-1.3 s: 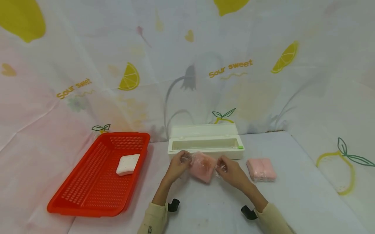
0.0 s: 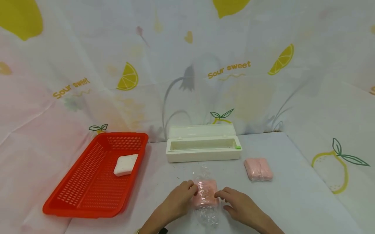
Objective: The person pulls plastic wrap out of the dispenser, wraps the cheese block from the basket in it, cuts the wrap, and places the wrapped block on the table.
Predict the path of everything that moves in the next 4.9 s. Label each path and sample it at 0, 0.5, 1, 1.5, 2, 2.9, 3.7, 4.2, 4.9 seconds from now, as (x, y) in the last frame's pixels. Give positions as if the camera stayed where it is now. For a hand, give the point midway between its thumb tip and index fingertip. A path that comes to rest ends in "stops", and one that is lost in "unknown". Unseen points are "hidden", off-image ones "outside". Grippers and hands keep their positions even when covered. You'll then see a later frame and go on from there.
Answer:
left hand: (191, 199) (201, 214) (195, 199) (195, 197) (204, 190) (214, 206) (201, 203) (200, 203) (201, 197)
right hand: (216, 204) (208, 212) (208, 199) (207, 194) (212, 183) (224, 175) (221, 192) (207, 211) (206, 197)

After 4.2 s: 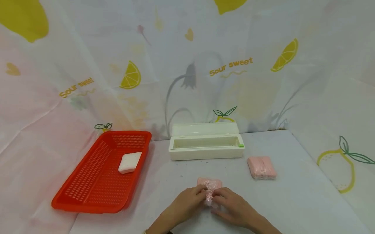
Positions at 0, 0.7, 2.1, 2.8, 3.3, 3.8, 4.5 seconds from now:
pink block in plastic wrap: (209, 190) (208, 193) (210, 197) (268, 161) (289, 165) stops
left hand: (201, 201) (203, 195) (199, 195) (195, 191) (181, 194) (178, 193) (177, 146)
right hand: (209, 209) (207, 194) (212, 193) (275, 157) (295, 159) unknown

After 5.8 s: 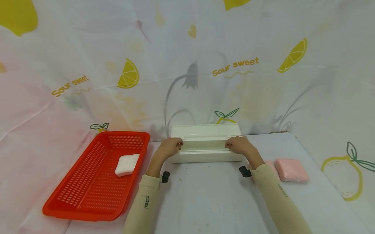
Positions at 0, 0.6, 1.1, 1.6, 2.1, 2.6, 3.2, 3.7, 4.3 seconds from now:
clear plastic wrap sheet: hidden hidden hidden hidden hidden (205, 150) (206, 148) (205, 147) (203, 142)
left hand: (179, 146) (182, 149) (183, 150) (183, 150) (185, 150) (186, 151) (186, 148) (182, 148) (179, 137)
right hand: (226, 148) (222, 147) (219, 149) (220, 148) (221, 147) (220, 150) (220, 145) (220, 143) (220, 136)

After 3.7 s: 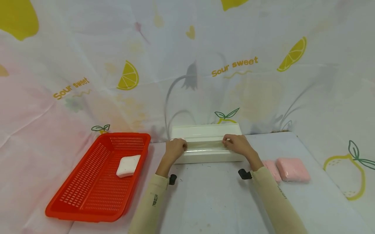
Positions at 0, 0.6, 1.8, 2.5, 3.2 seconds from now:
clear plastic wrap sheet: (205, 147) (203, 143) (206, 128) (209, 120) (215, 133)
left hand: (183, 149) (179, 137) (171, 113) (161, 94) (152, 109)
right hand: (221, 143) (220, 136) (235, 111) (255, 91) (272, 91)

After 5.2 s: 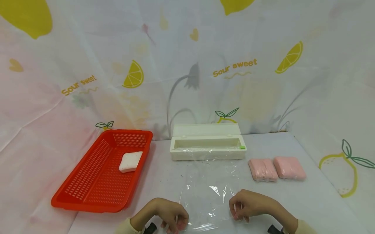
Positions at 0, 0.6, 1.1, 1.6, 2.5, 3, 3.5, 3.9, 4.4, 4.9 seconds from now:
white cheese block: (131, 162) (131, 162) (131, 162) (131, 162) (132, 161) (132, 161) (125, 159) (124, 154) (131, 149) (146, 153)
left hand: (174, 233) (172, 231) (169, 198) (141, 160) (129, 160) (130, 162) (118, 157) (117, 156) (123, 152) (139, 157)

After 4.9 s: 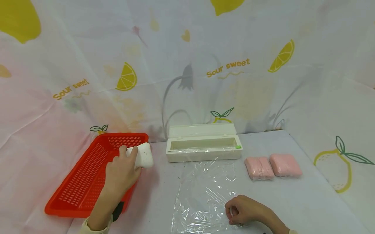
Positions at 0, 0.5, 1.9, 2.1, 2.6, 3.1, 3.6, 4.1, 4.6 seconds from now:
white cheese block: (141, 156) (167, 166) (207, 191) stops
clear plastic wrap sheet: (205, 194) (205, 194) (205, 194) (205, 194) (205, 194) (205, 194) (205, 195) (206, 189) (206, 184)
left hand: (134, 160) (161, 169) (203, 191) (204, 190) (195, 210) (188, 229) (179, 233) (179, 215) (181, 186)
right hand: (227, 222) (227, 222) (226, 222) (227, 223) (227, 223) (227, 222) (228, 224) (233, 212) (228, 186)

